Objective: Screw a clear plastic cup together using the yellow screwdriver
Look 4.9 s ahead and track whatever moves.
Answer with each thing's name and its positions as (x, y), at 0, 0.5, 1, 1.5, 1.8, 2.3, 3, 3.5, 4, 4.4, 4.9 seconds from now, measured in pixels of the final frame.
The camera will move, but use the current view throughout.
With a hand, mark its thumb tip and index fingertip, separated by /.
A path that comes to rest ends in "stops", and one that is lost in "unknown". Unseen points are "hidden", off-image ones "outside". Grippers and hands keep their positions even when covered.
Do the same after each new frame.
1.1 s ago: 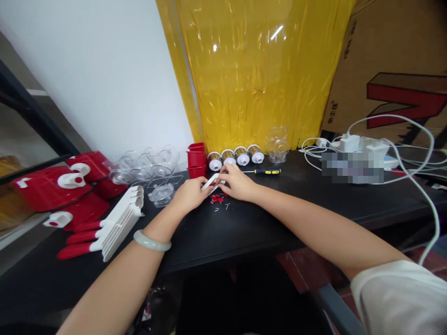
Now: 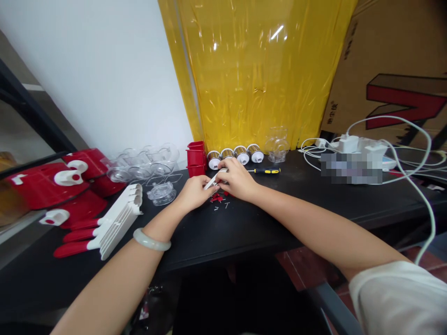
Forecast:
left hand: (218, 187)/(212, 190) (219, 186)/(214, 186) (220, 188)/(217, 185) (220, 188)/(217, 185) (220, 189)/(219, 183) (218, 190)/(219, 182) (217, 190)/(219, 181) (217, 190)/(219, 181) (220, 190)/(219, 183) stops

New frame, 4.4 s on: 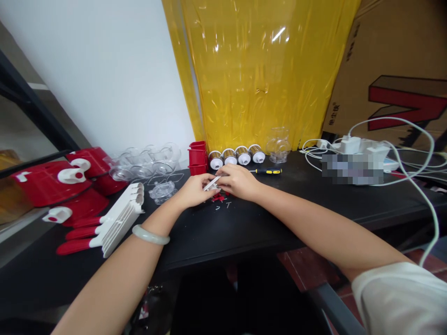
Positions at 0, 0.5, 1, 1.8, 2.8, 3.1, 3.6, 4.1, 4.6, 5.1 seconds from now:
left hand: (220, 192)/(219, 183) (220, 192)/(219, 186) (215, 188)/(214, 182) (214, 185)/(211, 180) (221, 192)/(222, 184) (221, 193)/(222, 186) (221, 194)/(222, 187) (221, 193)/(220, 188) (221, 193)/(219, 191) (221, 194)/(218, 192)
right hand: (217, 187)/(216, 185) (219, 187)/(218, 186) (221, 183)/(220, 183) (221, 179)/(221, 181) (223, 186)/(220, 177) (225, 185)/(219, 178) (221, 187)/(219, 180) stops

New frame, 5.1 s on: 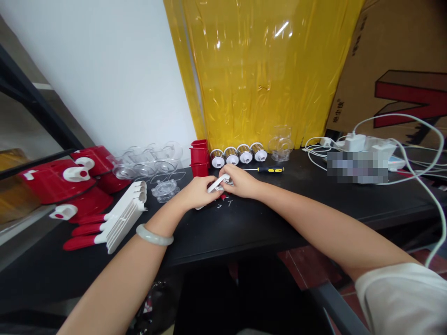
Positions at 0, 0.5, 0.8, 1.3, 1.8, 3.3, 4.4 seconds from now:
white crank handle with red grip: (213, 187) (203, 170) (113, 154) (107, 191) (109, 204) hidden (101, 209)
stack of white and red crank handles: (115, 224) (115, 224) (115, 224) (115, 224) (115, 224) hidden (121, 233)
left hand: (222, 192)/(219, 191) (214, 175)/(209, 178) (127, 153)/(122, 154) (120, 186)/(117, 184) (127, 189)/(120, 195) unknown
right hand: (222, 184)/(220, 180) (223, 173)/(224, 153) (222, 175)/(223, 153) (223, 177)/(220, 158) (222, 179)/(219, 160) stops

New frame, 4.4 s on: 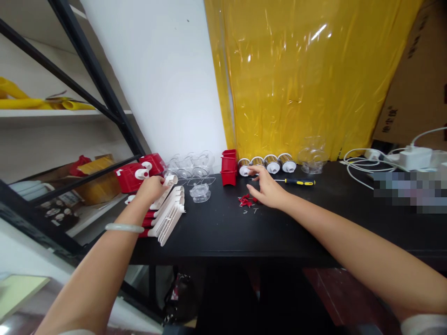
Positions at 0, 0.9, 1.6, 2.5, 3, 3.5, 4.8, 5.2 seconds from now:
clear plastic cup: (313, 155) (313, 155) (313, 155) (313, 155) (313, 155) (313, 155) (255, 158) (243, 162)
left hand: (168, 188)/(166, 186) (172, 191)/(173, 188) (183, 217)/(173, 182) (177, 215)/(172, 193) unknown
right hand: (248, 186)/(245, 170) (248, 186)/(244, 169) (248, 187)/(243, 170) (248, 187)/(243, 171) (248, 187)/(243, 170) (270, 157)/(270, 147) (275, 152)/(254, 166) (254, 174)/(247, 173)

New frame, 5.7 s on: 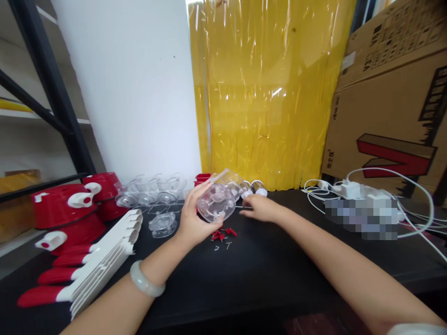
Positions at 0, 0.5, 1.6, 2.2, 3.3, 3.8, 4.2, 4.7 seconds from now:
clear plastic cup: (218, 197) (218, 196) (213, 204) (213, 208) stops
yellow and black screwdriver: (262, 211) (260, 210) (275, 183) (268, 188) (266, 192) (264, 191) (265, 190) (263, 187)
left hand: (221, 214)/(210, 187) (214, 211)/(207, 190) (215, 211)/(211, 195) (216, 214)/(215, 197) stops
right hand: (242, 216)/(244, 211) (264, 214)/(264, 210) (280, 177)/(285, 183) (272, 181)/(277, 187) (268, 182)/(276, 190) (269, 184)/(275, 188) (270, 182)/(276, 184) (277, 167)/(277, 180)

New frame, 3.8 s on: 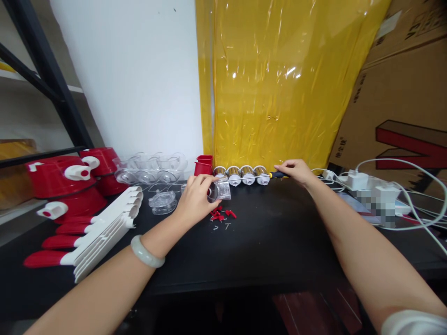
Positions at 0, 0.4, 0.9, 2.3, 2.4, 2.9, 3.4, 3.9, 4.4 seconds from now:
right hand: (274, 167)/(279, 172) (275, 165)/(280, 169) (283, 150)/(282, 165) (277, 157)/(284, 163) (277, 157)/(283, 162) (279, 157)/(282, 162) (275, 166)/(281, 171) (273, 160)/(281, 167) (278, 163)/(282, 164)

